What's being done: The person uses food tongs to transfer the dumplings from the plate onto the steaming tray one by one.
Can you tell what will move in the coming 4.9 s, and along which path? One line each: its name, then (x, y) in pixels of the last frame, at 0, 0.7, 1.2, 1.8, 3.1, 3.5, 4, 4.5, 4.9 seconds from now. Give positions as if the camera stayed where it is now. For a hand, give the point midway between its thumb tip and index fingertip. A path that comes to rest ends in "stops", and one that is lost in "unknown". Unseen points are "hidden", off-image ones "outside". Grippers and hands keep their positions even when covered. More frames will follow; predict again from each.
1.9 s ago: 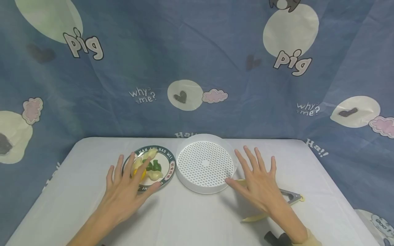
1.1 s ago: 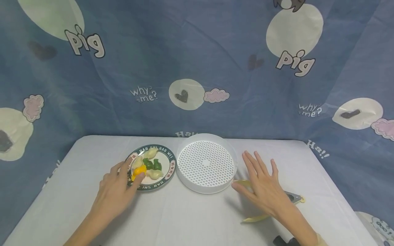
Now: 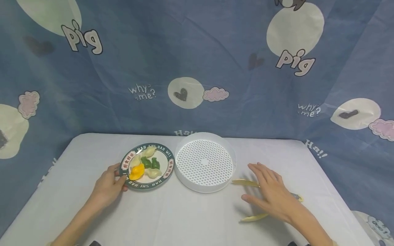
yellow-tipped food tongs: (267, 201) (267, 199) (266, 198) (265, 196) (260, 192) (250, 188) (224, 188) (202, 184) (190, 182)
right hand: (239, 179) (255, 194) (257, 200) (258, 201) (257, 197) (247, 193) (221, 189) (199, 185) (189, 183)

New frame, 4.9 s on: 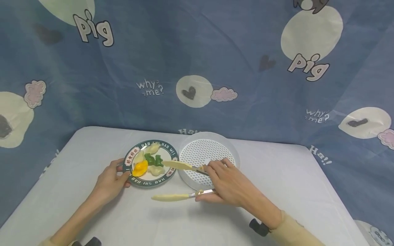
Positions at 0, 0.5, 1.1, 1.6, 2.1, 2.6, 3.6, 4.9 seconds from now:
yellow-tipped food tongs: (196, 182) (189, 177) (182, 175) (178, 175) (175, 176) (178, 175) (207, 159) (208, 158)
white dumpling: (156, 171) (156, 171) (156, 171) (156, 171) (154, 172) (155, 171) (184, 150) (186, 153)
right hand: (194, 183) (187, 179) (182, 176) (179, 178) (177, 178) (179, 176) (208, 165) (209, 164)

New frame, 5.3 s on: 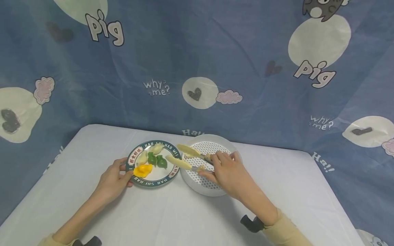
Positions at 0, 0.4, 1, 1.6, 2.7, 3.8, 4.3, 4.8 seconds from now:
yellow-tipped food tongs: (198, 163) (191, 163) (182, 166) (178, 169) (178, 171) (208, 161) (210, 162) (210, 163)
green dumpling: (162, 162) (162, 162) (162, 162) (162, 162) (159, 163) (189, 147) (192, 151) (194, 153)
right hand: (201, 169) (194, 169) (186, 173) (180, 173) (182, 176) (209, 167) (213, 171) (213, 170)

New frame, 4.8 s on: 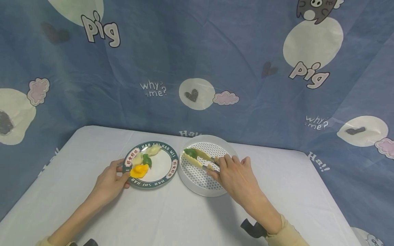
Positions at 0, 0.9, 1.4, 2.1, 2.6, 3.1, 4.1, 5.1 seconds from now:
yellow-tipped food tongs: (207, 163) (182, 169) (174, 169) (167, 168) (167, 168) (169, 167) (169, 166) (174, 162)
green dumpling: (147, 160) (147, 160) (147, 160) (147, 160) (147, 157) (149, 155) (151, 155) (157, 150)
right hand: (210, 170) (185, 174) (177, 177) (170, 174) (168, 173) (170, 170) (168, 170) (174, 167)

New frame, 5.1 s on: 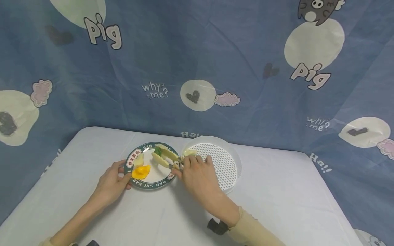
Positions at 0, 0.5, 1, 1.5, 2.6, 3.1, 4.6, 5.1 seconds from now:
yellow-tipped food tongs: (175, 163) (189, 156) (204, 154) (214, 153) (208, 154) (193, 155) (171, 164) (170, 163)
green dumpling: (158, 151) (174, 143) (190, 141) (200, 142) (202, 146) stops
white dumpling: (162, 148) (162, 148) (162, 148) (162, 148) (162, 148) (162, 148) (155, 155) (155, 155)
right hand: (176, 168) (190, 162) (203, 159) (214, 158) (208, 160) (193, 160) (171, 167) (171, 167)

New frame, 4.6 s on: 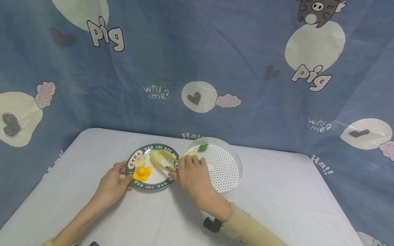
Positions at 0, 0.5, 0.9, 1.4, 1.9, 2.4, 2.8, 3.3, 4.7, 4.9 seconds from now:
yellow-tipped food tongs: (172, 165) (171, 164) (173, 164) (184, 159) (200, 156) (216, 156) (219, 158) (221, 159) (177, 173) (168, 178)
white dumpling: (157, 156) (157, 156) (157, 155) (167, 150) (185, 144) (200, 145) (204, 146) (213, 155) stops
right hand: (172, 169) (172, 169) (174, 168) (183, 163) (200, 160) (216, 164) (219, 166) (221, 167) (178, 177) (171, 181)

